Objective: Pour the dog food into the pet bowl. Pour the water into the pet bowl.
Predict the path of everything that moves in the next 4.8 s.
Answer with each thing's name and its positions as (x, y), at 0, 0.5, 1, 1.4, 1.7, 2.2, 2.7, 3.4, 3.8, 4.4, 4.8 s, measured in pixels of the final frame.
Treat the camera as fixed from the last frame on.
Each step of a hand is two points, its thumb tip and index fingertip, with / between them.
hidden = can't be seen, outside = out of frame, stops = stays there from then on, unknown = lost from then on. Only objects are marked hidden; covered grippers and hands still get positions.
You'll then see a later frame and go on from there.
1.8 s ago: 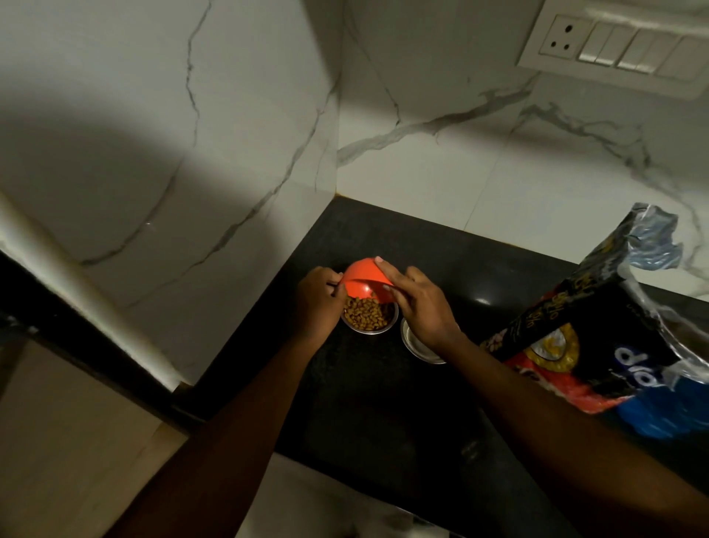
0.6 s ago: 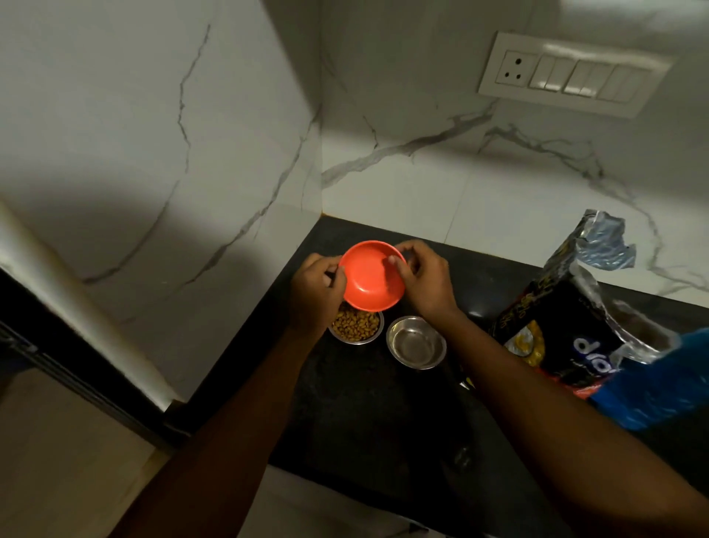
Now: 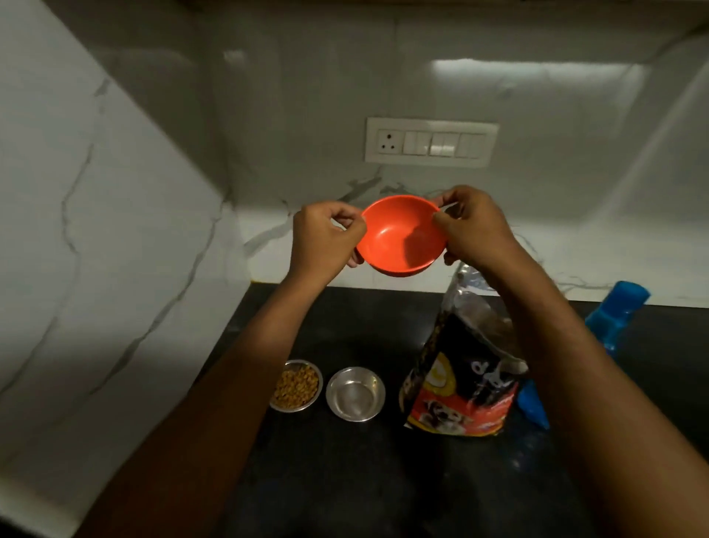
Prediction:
orange plastic bowl: (401, 234) (512, 289) (485, 335) (495, 339) stops
blue plastic water bottle: (593, 338) (593, 338) (593, 338) (593, 338) (593, 338) (596, 354) (598, 403) (452, 457) (437, 457) (458, 471) (441, 471)
left hand: (358, 221)/(363, 218) (477, 266)/(471, 269) (495, 280)/(490, 286) (525, 295)/(524, 301) (605, 351)/(586, 312) (613, 369)/(584, 321) (619, 434)/(579, 376) (473, 483)/(436, 425) (436, 460)/(420, 426) (418, 428)/(406, 407) (401, 416)/(399, 405)
right hand: (440, 212)/(434, 204) (550, 277)/(541, 269) (480, 308)/(483, 312) (509, 302)/(512, 311) (611, 347)/(615, 326) (561, 381)/(582, 343) (587, 439)/(572, 382) (451, 517)/(454, 420) (430, 493)/(434, 410) (446, 497)/(431, 428) (424, 483)/(419, 427)

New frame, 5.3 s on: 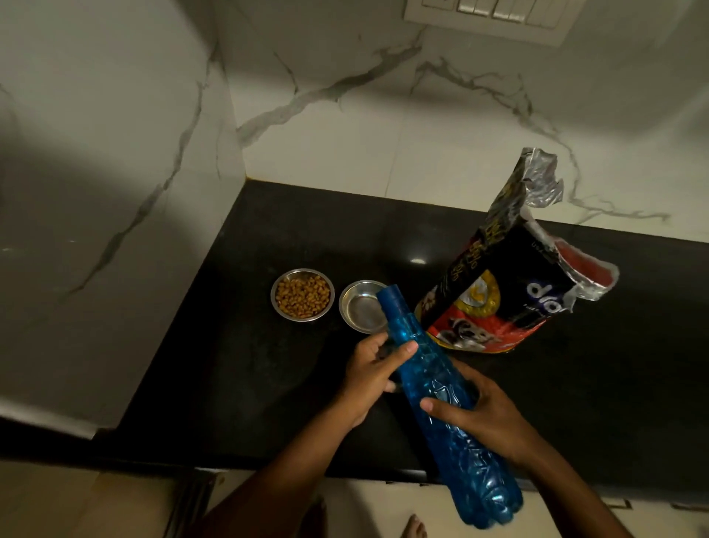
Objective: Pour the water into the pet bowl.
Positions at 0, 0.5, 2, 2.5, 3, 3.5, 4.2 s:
blue plastic water bottle: (445, 404) (434, 413) (440, 427) (442, 428) (441, 428) (441, 424) (436, 407)
left hand: (414, 345)/(414, 334) (407, 354)/(409, 345) (408, 360)/(411, 356) (407, 359)/(410, 356) (407, 359)/(410, 357) (408, 356)/(411, 352) (411, 343)/(415, 332)
right hand: (424, 408)/(427, 356) (414, 411)/(422, 368) (417, 418)/(424, 383) (416, 415)/(425, 382) (413, 414)/(427, 386) (417, 417)/(427, 378) (414, 410)/(425, 354)

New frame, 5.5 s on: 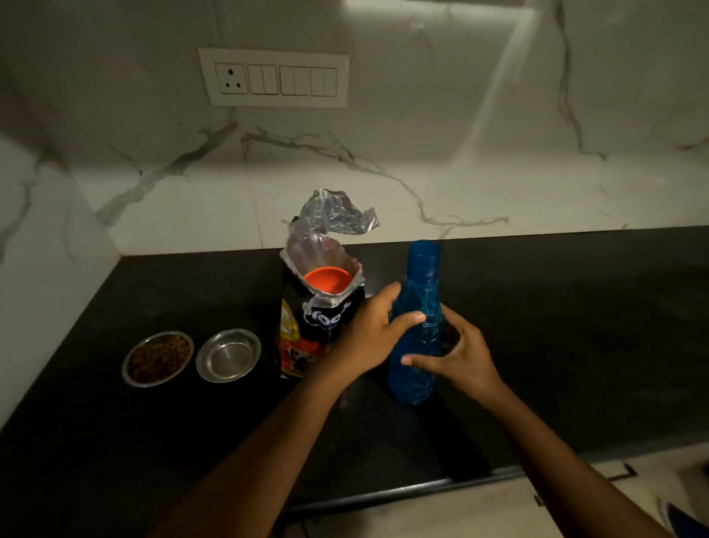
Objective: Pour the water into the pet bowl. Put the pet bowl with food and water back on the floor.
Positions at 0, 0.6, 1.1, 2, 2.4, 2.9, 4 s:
blue plastic water bottle: (417, 326) (418, 289) stops
steel pet bowl with kibble: (157, 358) (157, 358) (157, 358) (157, 358) (157, 358) (159, 360) (160, 373)
left hand: (422, 312)/(417, 295) (420, 291)/(411, 245) (407, 380)/(387, 342) (188, 422)/(193, 415) (112, 383)/(108, 378) (153, 354)/(139, 353) (122, 384)/(130, 379)
right hand: (403, 362)/(420, 304) (415, 315)/(414, 271) (417, 341)/(426, 333) (250, 398)/(240, 388) (248, 377)/(259, 367) (250, 371)/(269, 361) (250, 361)/(248, 363)

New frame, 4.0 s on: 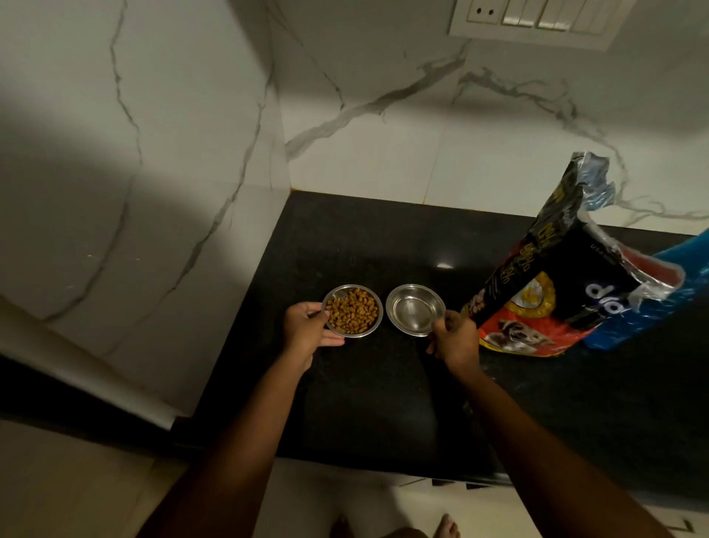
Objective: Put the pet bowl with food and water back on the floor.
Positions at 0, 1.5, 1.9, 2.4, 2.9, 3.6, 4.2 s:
steel pet bowl with kibble: (352, 311) (295, 400) (262, 523) outside outside outside outside
steel pet water bowl: (415, 310) (363, 350) (317, 413) outside outside outside outside
left hand: (325, 314)/(325, 310) (267, 429)/(264, 422) outside outside outside outside outside
right hand: (436, 319)/(431, 320) (392, 351)/(386, 358) (353, 405)/(352, 417) outside outside outside outside

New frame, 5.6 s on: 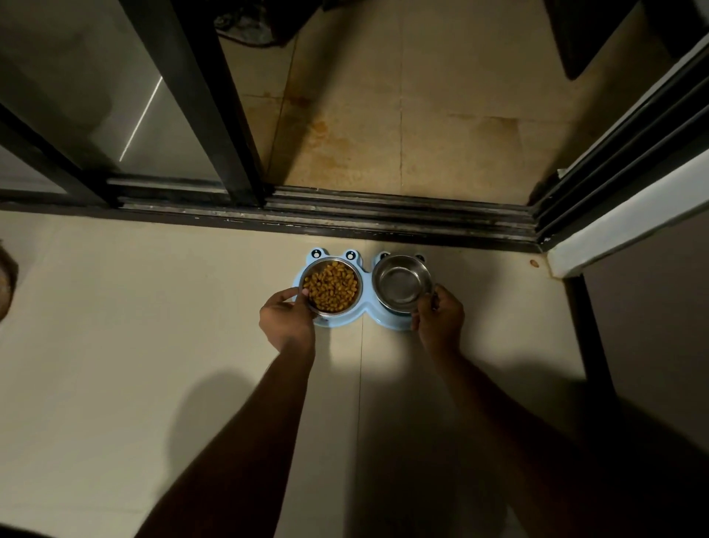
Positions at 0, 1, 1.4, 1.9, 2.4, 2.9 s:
left hand: (306, 289)/(302, 292) (370, 298)/(378, 297) (369, 301)/(375, 297) (370, 304)/(375, 300) (370, 300)/(377, 301) (363, 297)/(378, 302)
right hand: (425, 298)/(417, 306) (425, 295)/(419, 304) (429, 294)/(435, 285) (429, 296)/(428, 294) (432, 295)/(431, 292) (424, 298)/(423, 297)

